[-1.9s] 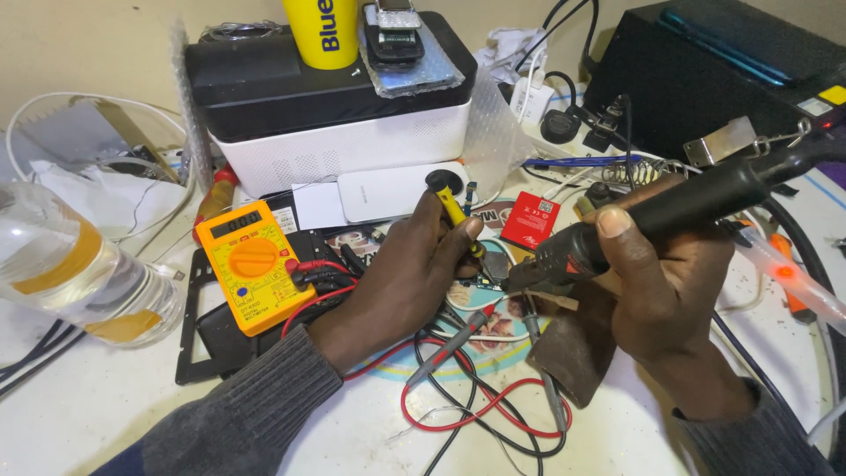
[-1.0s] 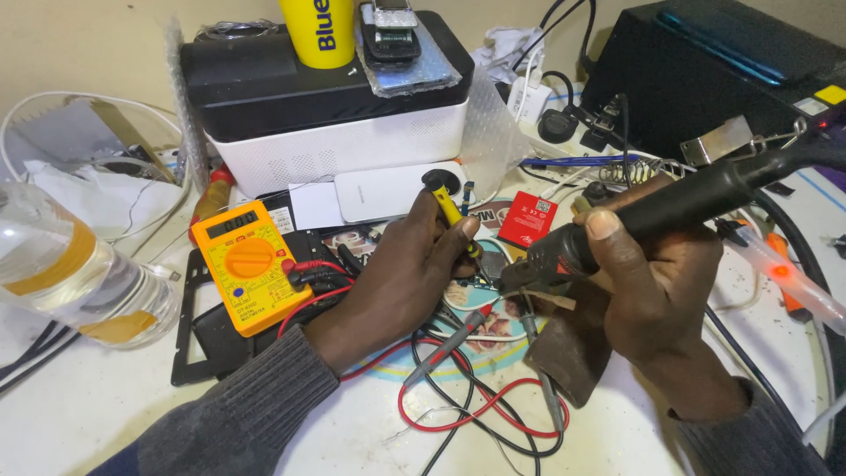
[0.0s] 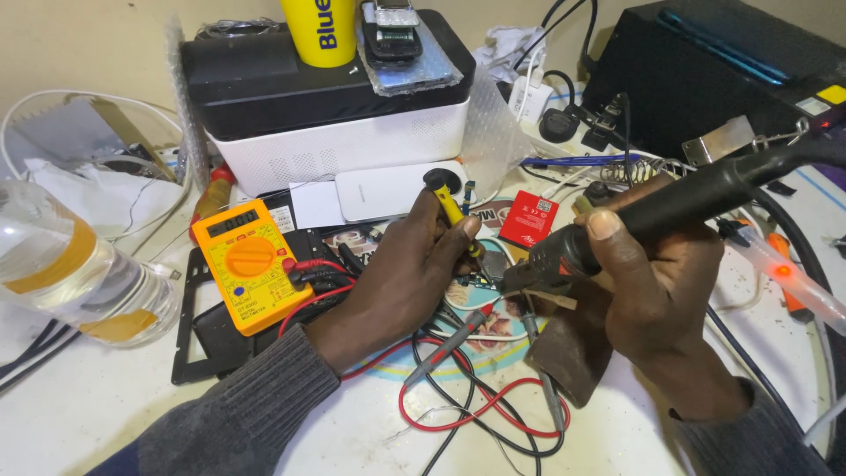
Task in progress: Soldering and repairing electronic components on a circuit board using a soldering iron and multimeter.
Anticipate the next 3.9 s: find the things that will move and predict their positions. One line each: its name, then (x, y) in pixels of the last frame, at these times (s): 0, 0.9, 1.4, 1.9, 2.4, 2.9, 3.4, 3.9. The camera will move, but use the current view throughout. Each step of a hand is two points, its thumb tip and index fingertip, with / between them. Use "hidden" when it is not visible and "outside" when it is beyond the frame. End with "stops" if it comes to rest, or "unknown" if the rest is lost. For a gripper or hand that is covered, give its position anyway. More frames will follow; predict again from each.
black hot air gun: (664, 214) (657, 215) (661, 214) (665, 212) (668, 210) (679, 215) (765, 225) outside
small yellow screwdriver: (456, 218) (455, 218) (454, 219) (454, 218) (455, 218) (455, 219) (445, 212) (424, 218)
left hand: (476, 220)/(457, 233) (475, 220)/(450, 241) (473, 219)/(445, 241) (473, 219)/(443, 242) (473, 217)/(445, 243) (475, 217)/(447, 242) (468, 211)/(455, 232) (444, 237)/(413, 194)
right hand: (604, 216)/(605, 225) (600, 219)/(597, 227) (601, 218)/(598, 226) (608, 216)/(604, 224) (608, 213)/(601, 221) (624, 211)/(614, 215) outside/(804, 197) outside

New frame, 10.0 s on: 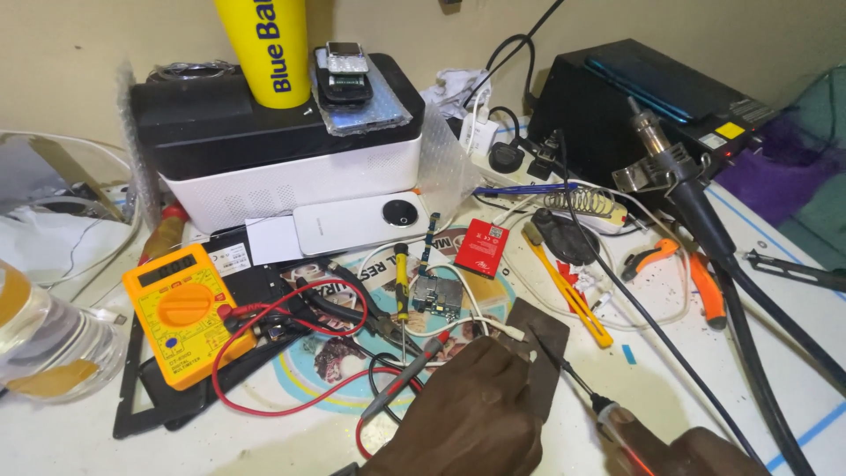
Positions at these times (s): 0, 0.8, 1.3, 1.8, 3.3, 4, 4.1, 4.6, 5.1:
soldering iron with translucent glowing handle: (616, 423) (683, 370) (668, 395) (614, 420) (626, 416) (539, 189) (535, 208) (543, 214) (521, 242)
brown abrasive pad: (539, 356) (524, 341) (526, 332) (520, 334) (523, 340) (514, 341) stops
left hand: (531, 422)/(523, 405) (526, 399)/(516, 386) (524, 395)/(532, 327) (531, 397)/(531, 356) (515, 402)/(526, 400) (426, 318)/(434, 324) (431, 315)/(435, 322) (442, 309)/(435, 320) (446, 278)/(433, 280)
right hand: (741, 393)/(728, 367) (736, 455)/(685, 380) (663, 396)/(691, 376) (604, 427)/(601, 400) (624, 431)/(608, 385) (530, 191)/(527, 166) (519, 203)/(515, 179) (528, 210)/(527, 190) (502, 237)/(481, 219)

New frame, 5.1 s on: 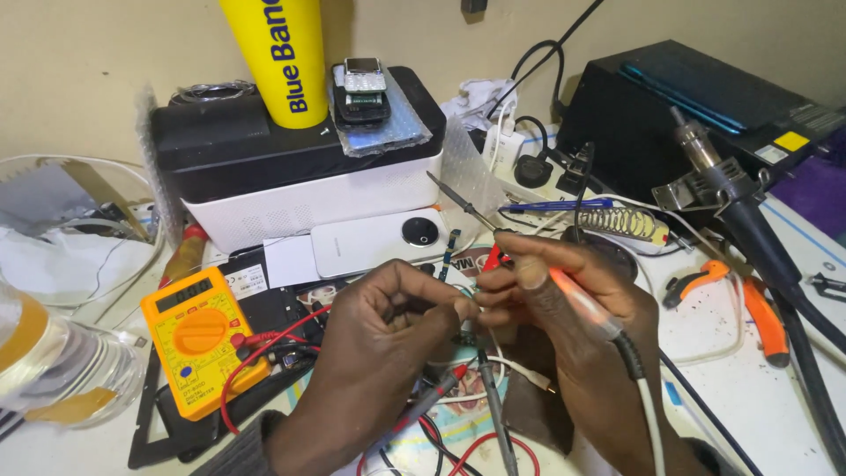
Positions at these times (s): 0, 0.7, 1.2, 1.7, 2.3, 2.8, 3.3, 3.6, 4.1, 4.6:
soldering iron with translucent glowing handle: (550, 271) (564, 257) (563, 268) (601, 281) (604, 289) (603, 292) (572, 287) (583, 259) (598, 258) (537, 268)
phone circuit board with long narrow arm: (463, 337) (463, 337) (463, 337) (463, 337) (463, 337) (463, 337) (463, 337) (463, 337) (462, 319) (463, 334)
tiny metal component: (467, 324) (480, 333) (491, 340) (522, 329) (536, 346) (535, 346) hidden hidden hidden hidden
left hand: (468, 307)/(454, 308) (478, 389)/(471, 407) (491, 339)/(482, 337) (520, 335)/(527, 305) (539, 345)/(540, 310) (539, 340)/(537, 305) (517, 329)/(518, 315) (474, 390)/(488, 388) (438, 345)/(463, 295) (443, 312)/(448, 308)
right hand: (529, 267)/(506, 243) (539, 260)/(532, 237) (537, 278)/(529, 245) (549, 335)/(566, 264) (556, 350)/(580, 279) (555, 351)/(570, 281) (539, 325)/(537, 269) (542, 291)/(553, 247) (587, 252)/(556, 220) (494, 289)/(492, 252)

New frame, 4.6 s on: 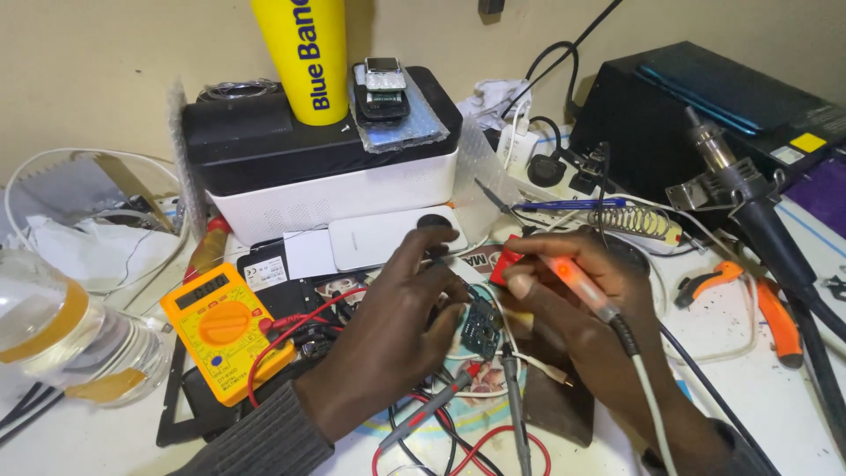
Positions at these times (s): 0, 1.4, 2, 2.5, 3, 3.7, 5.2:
soldering iron with translucent glowing handle: (555, 262) (625, 247) (638, 338) (625, 332) (726, 278) outside (616, 328)
phone circuit board with long narrow arm: (481, 325) (442, 271) (432, 277) (431, 277) (438, 281) (438, 285) (428, 283)
left hand: (461, 304)/(466, 301) (432, 283)/(432, 280) (423, 276)/(430, 291) stops
right hand: (513, 282)/(510, 246) (610, 246)/(605, 203) (602, 336)/(619, 317) (592, 333)/(602, 320) unknown

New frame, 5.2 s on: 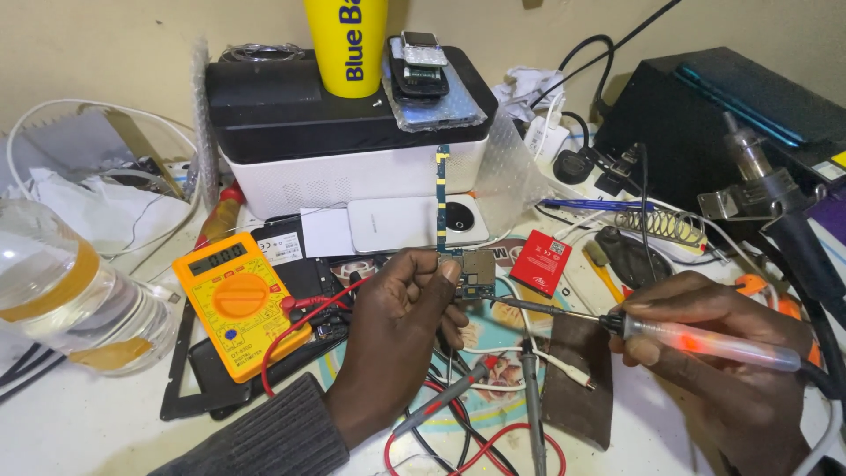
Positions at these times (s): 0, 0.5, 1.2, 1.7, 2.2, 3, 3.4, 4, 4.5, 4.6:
soldering iron with translucent glowing handle: (657, 333) (664, 334) (669, 330) (673, 334) (666, 330) (680, 335) (668, 332) (662, 334) (673, 332) (672, 331)
right hand: (637, 349)/(643, 318) (648, 353)/(650, 329) (651, 348)/(655, 317) (653, 349)/(654, 321) (644, 347)/(654, 316) (657, 350)/(662, 319) (642, 348)/(656, 317) (638, 352)/(649, 322) (650, 343)/(658, 317) (648, 341)/(653, 315)

